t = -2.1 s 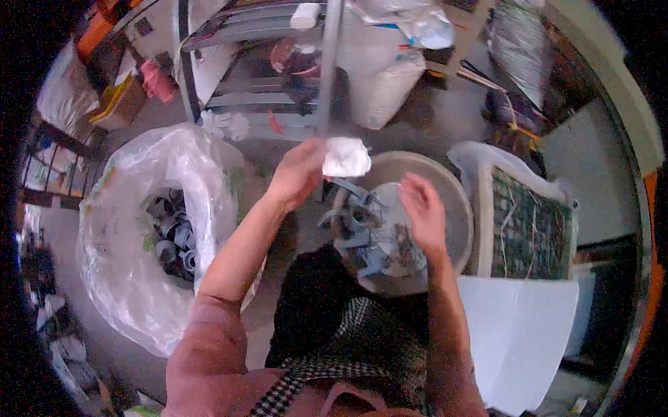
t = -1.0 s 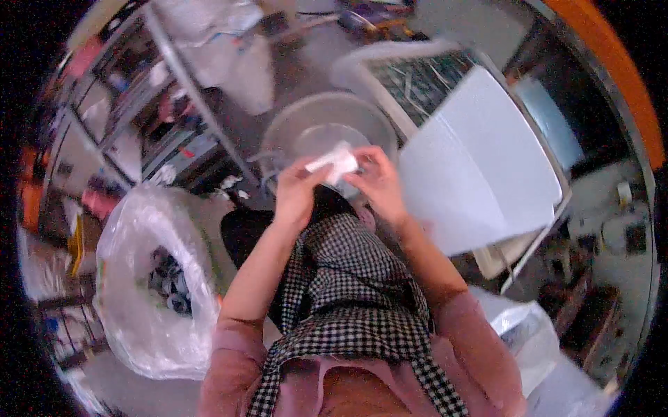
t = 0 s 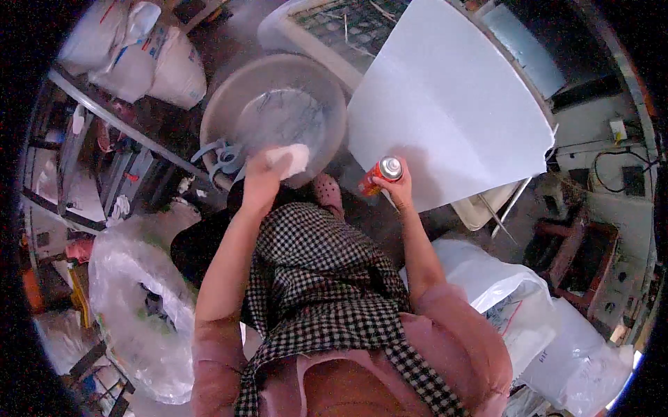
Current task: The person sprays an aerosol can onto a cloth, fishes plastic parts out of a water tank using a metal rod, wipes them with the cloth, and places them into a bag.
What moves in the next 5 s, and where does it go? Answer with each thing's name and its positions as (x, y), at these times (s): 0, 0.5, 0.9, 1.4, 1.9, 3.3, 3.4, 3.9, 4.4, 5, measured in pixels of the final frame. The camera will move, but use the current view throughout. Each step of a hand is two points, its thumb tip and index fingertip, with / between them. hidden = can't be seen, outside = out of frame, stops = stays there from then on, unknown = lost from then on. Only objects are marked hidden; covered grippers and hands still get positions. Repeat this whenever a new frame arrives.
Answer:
white cloth: (289, 160) (321, 126) (341, 115) (365, 118) (368, 119) (363, 120) (362, 120) (363, 124) (359, 119) (366, 114)
orange aerosol can: (381, 176) (370, 162) (361, 144) (381, 170) (378, 177) (374, 178) (374, 179) (374, 167) (374, 171) (382, 181)
left hand: (288, 157)/(288, 151) (318, 126)/(313, 119) (340, 123)/(342, 110) (366, 127)/(368, 117) (369, 128)/(367, 120) (366, 126)/(362, 123) (367, 127)/(364, 122) (369, 137)/(365, 132) (357, 125)/(366, 112) (373, 118)/(371, 119)
right hand: (376, 176)/(392, 160) (367, 152)/(381, 100) (351, 147)/(355, 111) (366, 152)/(367, 119) (359, 156)/(365, 121) (353, 155)/(361, 122) (354, 156)/(362, 122) (359, 154)/(366, 123) (369, 154)/(381, 115) (366, 142)/(369, 115)

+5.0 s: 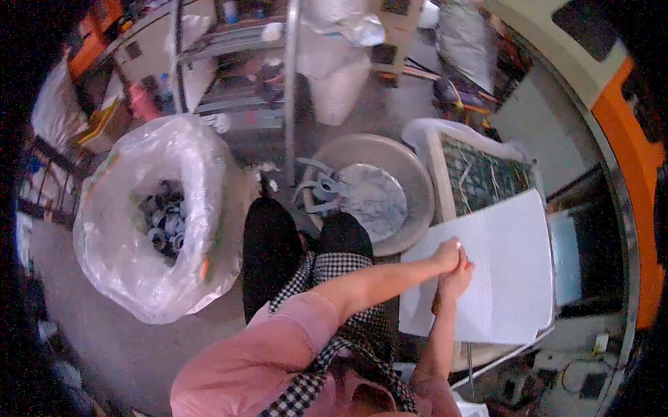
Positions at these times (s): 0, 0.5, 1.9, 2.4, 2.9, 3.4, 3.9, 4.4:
white cloth: (457, 245) (455, 243) (450, 247) (450, 247) (422, 231) (367, 157) (294, 136) (286, 131)
orange aerosol can: (439, 292) (437, 291) (448, 265) (447, 265) (411, 282) (407, 290) (405, 276) hidden
gray plastic jug top with handle: (327, 206) (327, 206) (327, 206) (327, 206) (327, 206) (327, 206) (327, 206) (343, 216)
left hand: (460, 250)/(457, 251) (455, 249)/(455, 245) (448, 250)/(451, 244) (448, 250)/(451, 243) (420, 238)/(425, 229) (360, 150)/(368, 152) (287, 141)/(289, 139) (282, 131)/(282, 128)
right hand: (446, 262)/(461, 248) (441, 263)/(460, 247) (440, 267)/(455, 249) (440, 266)/(454, 248) (402, 285)/(422, 275) (395, 294)/(416, 282) (390, 239)/(393, 225) (354, 224)/(344, 207)

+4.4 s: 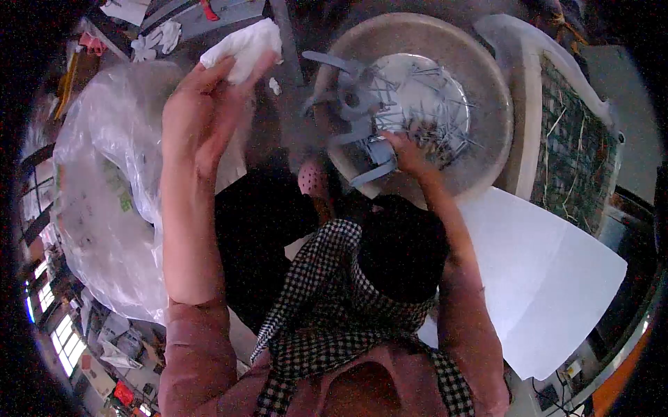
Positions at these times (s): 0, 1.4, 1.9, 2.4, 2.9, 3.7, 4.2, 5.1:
white cloth: (244, 49) (327, 116) (377, 255) (227, 125) (317, 319) (190, 96) (428, 274) (272, 132)
gray plastic jug top with handle: (380, 154) outside outside outside outside outside outside outside
left hand: (228, 59)/(236, 42) (320, 144)/(339, 103) (329, 248)/(414, 260) (206, 179)/(181, 104) (300, 301)/(341, 368) (215, 162)/(141, 89) (386, 310)/(452, 313) (264, 182)/(313, 146)
right hand: (394, 159)/(382, 132) (356, 280)/(357, 217) (427, 241)/(460, 198) (430, 255)/(457, 205) (435, 262)/(458, 217) (397, 259)/(417, 209) (439, 249)/(458, 197) (436, 262)/(442, 220)

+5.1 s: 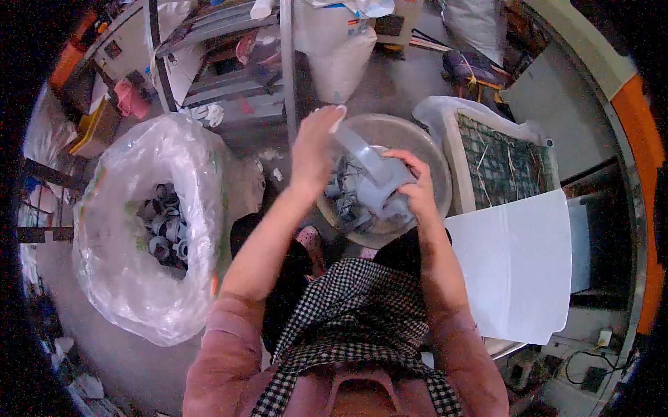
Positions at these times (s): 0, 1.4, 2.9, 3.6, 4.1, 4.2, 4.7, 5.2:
white cloth: (338, 115) (357, 125) (296, 144) (301, 142) (264, 124) (260, 122) (275, 117) (320, 109)
gray plastic jug top with handle: (382, 181) (383, 141) (180, 178) (130, 219) hidden hidden hidden hidden
gray plastic jug top with handle: hidden hidden hidden hidden (334, 178) (331, 180) (347, 147) (358, 164)
left hand: (329, 135)/(348, 114) (337, 157)/(357, 128) (296, 136)/(298, 128) (300, 141)/(303, 132) (255, 132)/(258, 123) (253, 126)/(253, 118) (267, 119)/(270, 109) (316, 116)/(321, 103)
right hand: (394, 187)/(385, 155) (409, 140)/(378, 136) (189, 208)/(200, 145) (145, 246)/(136, 179) (341, 179)/(343, 165) (336, 189)/(334, 175) (341, 141)/(345, 137) (362, 164)/(355, 136)

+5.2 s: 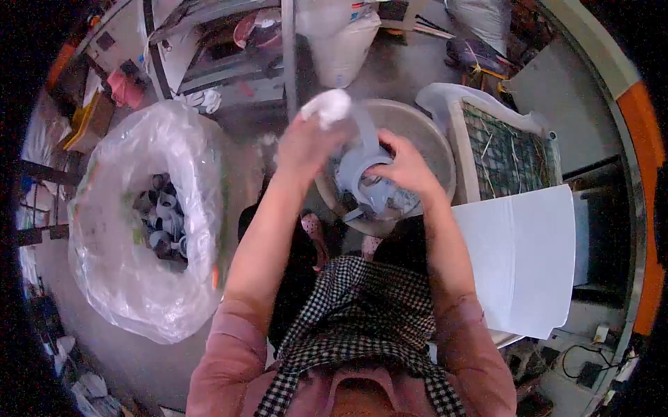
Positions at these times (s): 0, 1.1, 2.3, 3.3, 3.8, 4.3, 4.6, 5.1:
white cloth: (328, 107) (384, 150) (371, 150) (343, 127) (314, 93) (321, 101) (369, 153) (348, 119)
gray plastic jug top with handle: (366, 171) (382, 173) (377, 180) (360, 158) (346, 168) (349, 162) (375, 149) (362, 168)
left hand: (322, 115)/(328, 99) (377, 160)/(385, 148) (376, 158)/(364, 134) (356, 127)/(358, 111) (323, 90)/(338, 99) (330, 95)/(341, 105) (374, 155)/(370, 135) (355, 114)/(343, 100)
right hand: (370, 171)/(365, 139) (379, 172)/(381, 126) (376, 170)/(383, 131) (376, 170)/(365, 148) (363, 176)/(353, 161) (366, 170)/(356, 154) (372, 168)/(371, 140) (375, 169)/(370, 154)

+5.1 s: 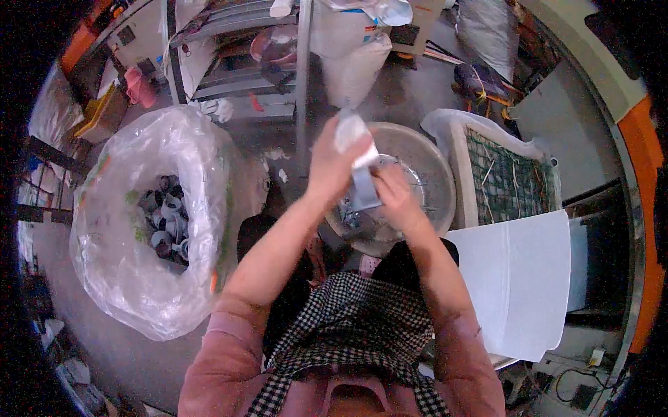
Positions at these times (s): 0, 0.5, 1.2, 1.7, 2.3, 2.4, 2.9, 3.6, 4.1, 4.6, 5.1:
white cloth: (356, 140) (320, 125) (321, 124) (337, 128) (306, 120) (312, 121) (374, 140) (338, 112) (369, 142) (325, 113) (343, 136)
gray plastic jug top with handle: (365, 188) (376, 185) (382, 206) (396, 199) (399, 194) (400, 187) (410, 180) (400, 180) (403, 184) (400, 190) (375, 178)
left hand: (362, 136)/(352, 121) (321, 107)/(353, 120) (323, 111)/(344, 118) (335, 117)/(344, 109) (303, 106)/(333, 104) (319, 118)/(325, 124) (384, 141)/(375, 148) (343, 115)/(310, 96) (384, 152)/(388, 151) (328, 108)/(334, 109) (348, 133)/(361, 136)
right hand: (377, 190)/(374, 175) (373, 182)/(374, 163) (371, 202)/(363, 188) (382, 200)/(368, 180) (379, 190)/(368, 172) (382, 185)/(367, 170) (388, 184)/(376, 172) (378, 185)/(364, 175) (383, 190)/(369, 176) (381, 190)/(367, 179) (389, 177)/(384, 160)

